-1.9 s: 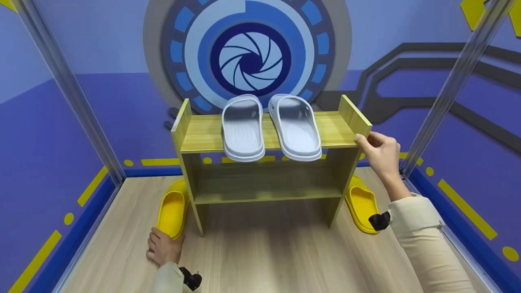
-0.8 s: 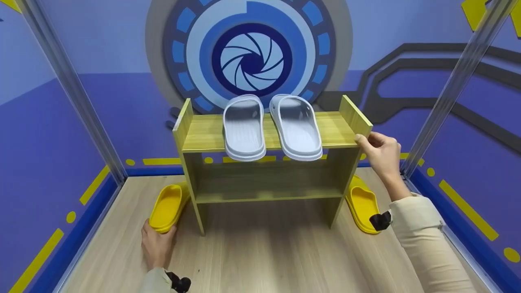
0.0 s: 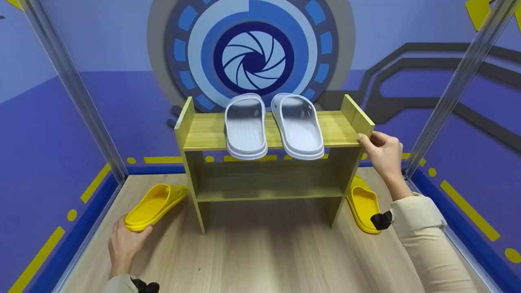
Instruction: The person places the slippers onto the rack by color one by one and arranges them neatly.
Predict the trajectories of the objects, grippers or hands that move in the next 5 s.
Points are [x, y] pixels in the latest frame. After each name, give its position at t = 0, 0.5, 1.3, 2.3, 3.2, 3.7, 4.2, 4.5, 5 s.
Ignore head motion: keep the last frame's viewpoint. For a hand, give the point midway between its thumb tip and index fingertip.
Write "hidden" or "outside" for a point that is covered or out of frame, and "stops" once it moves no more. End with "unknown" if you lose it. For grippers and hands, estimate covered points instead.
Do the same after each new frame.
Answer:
yellow slipper: [155, 206] [147, 212] [164, 234] [219, 209] [227, 194] [231, 190] [234, 188] [236, 186] [239, 184]
left hand: [144, 223] [126, 224] [134, 233] [182, 213] [206, 211] [218, 212] [227, 209] [233, 207] [241, 204]

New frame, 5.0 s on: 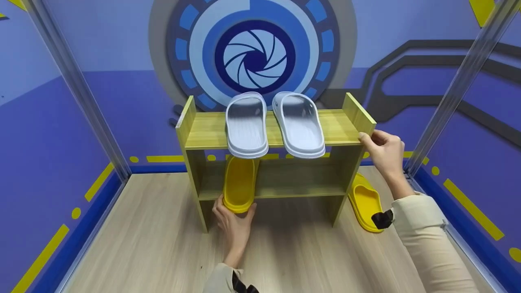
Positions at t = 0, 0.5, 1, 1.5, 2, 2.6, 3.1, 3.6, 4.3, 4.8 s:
left hand: [242, 202] [230, 196] [195, 167] [199, 172] stops
right hand: [363, 136] [364, 136] [364, 136] [364, 136] [365, 139] [379, 171] [378, 203] [375, 219] stops

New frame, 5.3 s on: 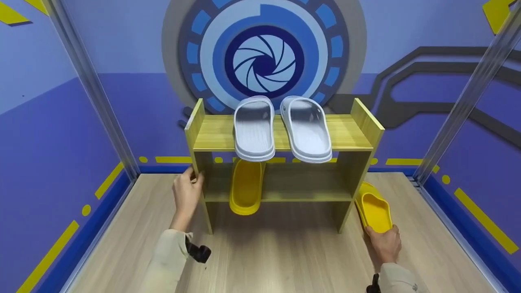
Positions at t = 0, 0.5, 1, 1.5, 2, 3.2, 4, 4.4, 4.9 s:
yellow slipper: [374, 209] [373, 210] [378, 215] [386, 223] [390, 233] [340, 238] [327, 194] [317, 187] [302, 185]
right hand: [383, 229] [383, 229] [396, 232] [410, 235] [420, 238] [376, 239] [353, 212] [336, 205] [314, 206]

